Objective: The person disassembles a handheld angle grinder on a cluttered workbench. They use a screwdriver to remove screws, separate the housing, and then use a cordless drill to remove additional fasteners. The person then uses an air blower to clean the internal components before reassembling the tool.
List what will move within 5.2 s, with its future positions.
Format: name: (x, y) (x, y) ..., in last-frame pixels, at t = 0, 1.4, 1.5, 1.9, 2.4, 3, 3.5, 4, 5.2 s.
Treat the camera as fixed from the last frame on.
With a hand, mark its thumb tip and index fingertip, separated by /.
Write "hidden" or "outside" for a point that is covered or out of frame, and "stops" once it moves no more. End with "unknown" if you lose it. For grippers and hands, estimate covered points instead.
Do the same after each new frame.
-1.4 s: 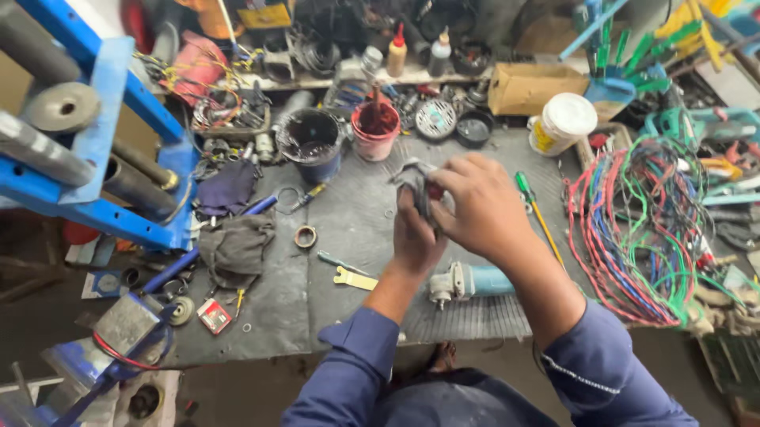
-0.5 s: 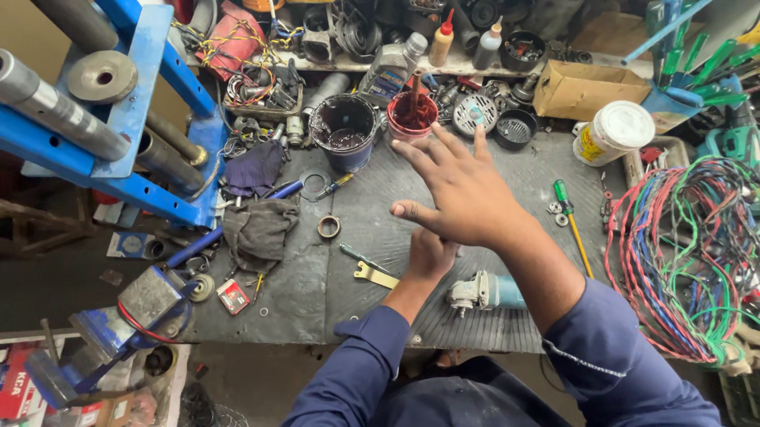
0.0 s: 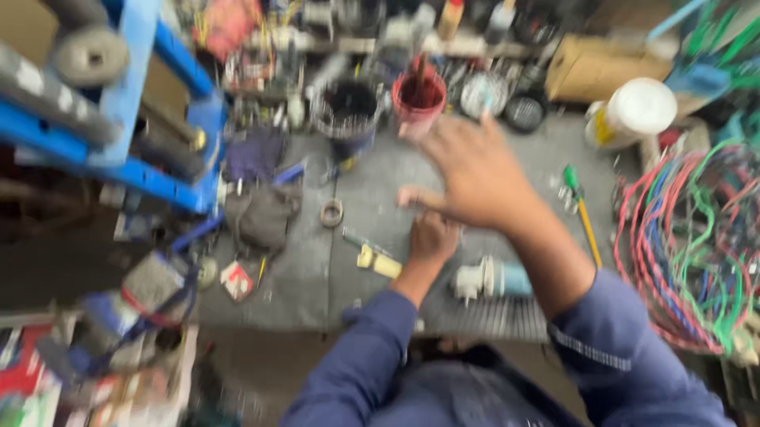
grey cloth rag: hidden (298, 303) (352, 315) (389, 343) (519, 279) (678, 242) (614, 261) stops
blue angle grinder: (508, 280) (508, 280) (508, 280) (508, 280) (508, 280) (508, 280) (508, 280) (508, 280) (656, 321)
yellow flat pin spanner: (380, 262) (321, 328) (324, 329) (387, 267) (387, 267) (387, 267) (387, 267) (387, 267) (456, 289)
small teal screwdriver: (362, 242) hidden hidden (417, 330) (614, 300) outside outside hidden hidden
left hand: (466, 197)/(458, 182) (314, 365)/(301, 335) (335, 348)/(331, 337) (321, 318)/(347, 306) (565, 312)/(566, 301) outside outside outside (506, 310)/(504, 304)
right hand: (399, 207)/(403, 138) (319, 335)/(318, 311) (330, 355)/(329, 333) (438, 326)/(440, 307) (615, 301)/(614, 285) outside outside outside (699, 342)/(703, 319)

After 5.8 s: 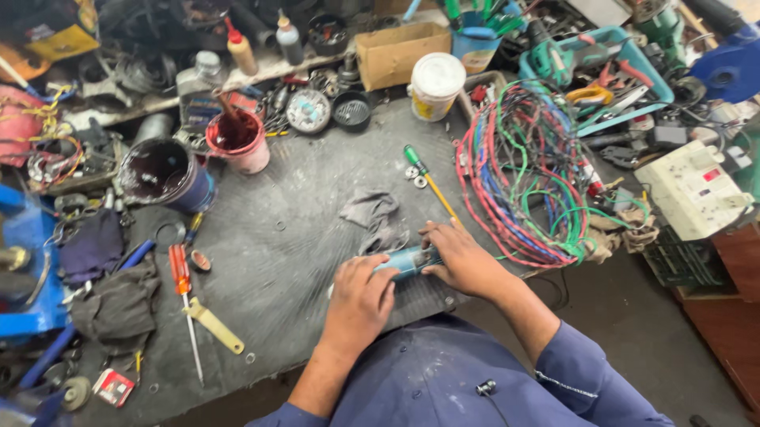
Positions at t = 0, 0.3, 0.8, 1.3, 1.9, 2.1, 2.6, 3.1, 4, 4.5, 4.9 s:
blue angle grinder: (394, 266) (385, 270) (364, 283) (353, 287) (347, 289) (348, 289) (348, 288) (347, 287) (349, 286) stops
bundle of multicoloured wires: (522, 176) (520, 171) (517, 176) (489, 173) (478, 181) (475, 183) (470, 186) (464, 188) (460, 192) (466, 199) (464, 200)
left hand: (390, 288)/(391, 270) (418, 270)/(408, 244) (423, 267)/(409, 251) (419, 265)/(406, 250) (417, 268)/(405, 261) (416, 268)/(405, 262) (418, 270)/(406, 265) (419, 269)/(407, 264) (421, 273)/(413, 257) stops
right hand: (427, 274)/(425, 243) (530, 157)/(546, 140) (537, 143)/(564, 114) (490, 212)/(494, 190) (488, 213)/(491, 191) (487, 220)/(488, 200) (486, 227)/(486, 209) (486, 226)/(485, 211) (489, 226)/(487, 214) (501, 205)/(509, 183) (513, 186)/(537, 155)

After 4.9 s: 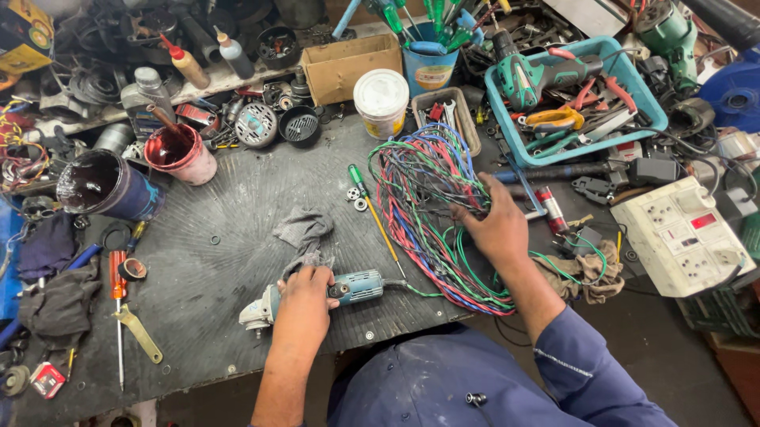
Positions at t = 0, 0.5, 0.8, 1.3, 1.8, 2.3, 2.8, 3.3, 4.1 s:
grey cloth rag: (305, 235) (305, 235) (305, 235) (305, 235) (297, 253) (286, 296) (141, 251) stops
blue angle grinder: (330, 292) (326, 295) (325, 291) (315, 296) (291, 302) (266, 317) (239, 341) (228, 319) (243, 319)
bundle of multicoloured wires: (437, 213) (460, 215) (465, 211) (473, 217) stops
left hand: (334, 301)/(330, 281) (330, 307)/(323, 279) (332, 300)/(325, 288) (342, 230)/(336, 225) (280, 257)/(282, 241) (242, 316)/(255, 309) (226, 363)/(221, 315) (206, 349)/(202, 320) (254, 346)/(257, 303)
right hand: (455, 209)/(486, 174) (494, 203)/(521, 185) (477, 225)/(504, 203) (391, 300)/(384, 278) (362, 308)/(357, 286) (310, 335)/(307, 281) (296, 356)/(292, 324) (291, 336)/(277, 299) (269, 247)/(281, 227)

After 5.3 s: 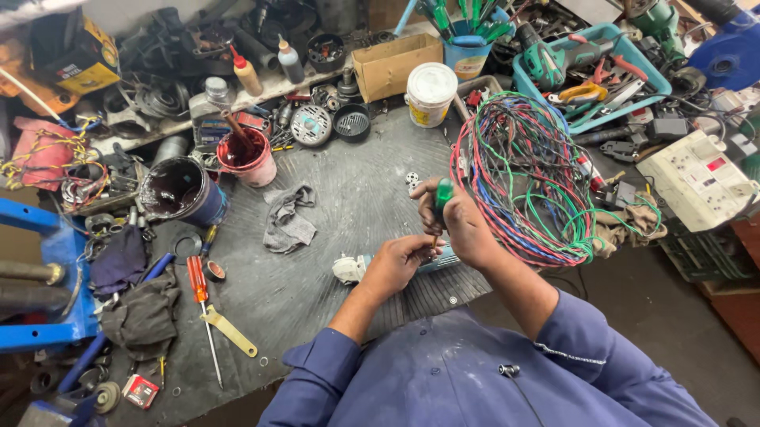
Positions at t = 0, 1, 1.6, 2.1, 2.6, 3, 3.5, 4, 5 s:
blue angle grinder: (404, 261) (400, 264) (398, 263) (396, 269) (384, 272) (381, 274) (379, 275) (371, 276) (351, 291)
green-handled screwdriver with yellow shaft: (439, 216) (447, 247) (441, 249) (449, 238) (438, 257) (431, 263) (429, 259) (424, 261) (438, 247)
left hand: (433, 249)/(442, 238) (433, 259)/(434, 248) (428, 261)/(431, 251) (435, 262)/(432, 254) (427, 268)/(425, 259) (421, 271)/(416, 265) (422, 273)/(415, 263) (409, 272)/(406, 264) (389, 282)/(385, 275)
right hand: (455, 203)/(413, 193) (460, 221)/(455, 234) (439, 225)/(441, 244) (450, 209)/(448, 223) (428, 247)/(435, 265) (429, 259)/(438, 272) (426, 263)/(430, 273) (417, 264)/(415, 270) (429, 237)/(417, 252)

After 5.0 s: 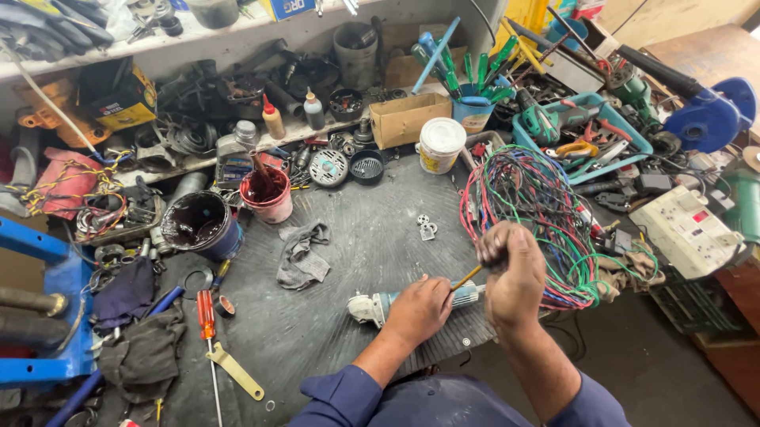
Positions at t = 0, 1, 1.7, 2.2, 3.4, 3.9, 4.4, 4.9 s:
blue angle grinder: (413, 304) (437, 295) (442, 301) (437, 306) (428, 303) (431, 302) stops
green-handled screwdriver with yellow shaft: (475, 272) (496, 265) (498, 275) (503, 281) (479, 260) (469, 275) (473, 269) (489, 238)
left hand: (457, 293)/(451, 285) (476, 294)/(463, 285) (455, 295)/(465, 276) (466, 305)/(465, 293) (460, 295)/(460, 290) (464, 298)/(459, 286) (467, 305)/(459, 288) (465, 301)/(459, 294)
right hand: (519, 233)/(503, 251) (506, 243)/(484, 250) (511, 257)/(494, 246) (515, 268)/(501, 255) (461, 291)/(458, 273) (458, 284)/(452, 278) (460, 283)/(455, 268) (489, 263)/(477, 247)

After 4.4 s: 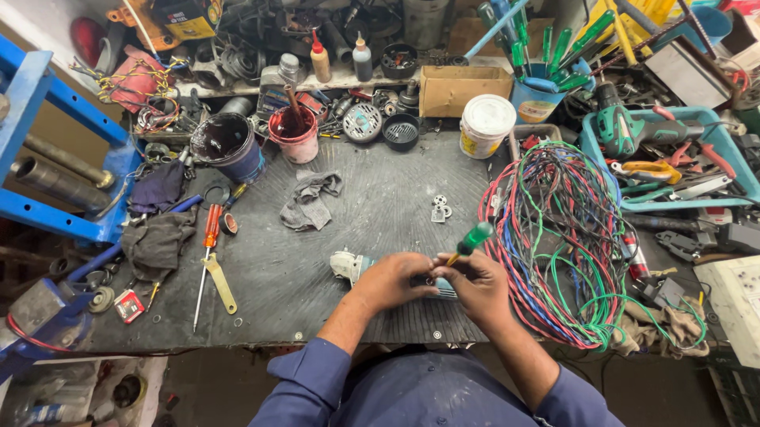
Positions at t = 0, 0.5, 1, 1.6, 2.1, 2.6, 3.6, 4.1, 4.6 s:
blue angle grinder: (398, 278) (400, 278) (398, 280) (398, 280) (394, 282) (395, 283) (385, 276) (379, 272) (374, 273)
green-handled screwdriver with yellow shaft: (455, 257) (486, 230) (470, 232) (370, 224) (371, 257) (375, 258) (368, 307) (319, 278) (315, 280)
left hand: (437, 292)/(436, 272) (435, 287)/(432, 278) (436, 205)/(433, 194) (375, 227)/(373, 222) (377, 258)/(368, 253) (386, 264)/(375, 257) (380, 296)/(375, 296) (330, 267)/(330, 267) (324, 266)/(323, 266)
right hand: (436, 266)/(436, 250) (477, 257)/(471, 236) (480, 264)/(478, 233) (451, 278)/(455, 249) (427, 306)/(429, 275) (423, 307)/(424, 278) (415, 300)/(414, 275) (408, 297)/(407, 274) (403, 304)/(401, 283)

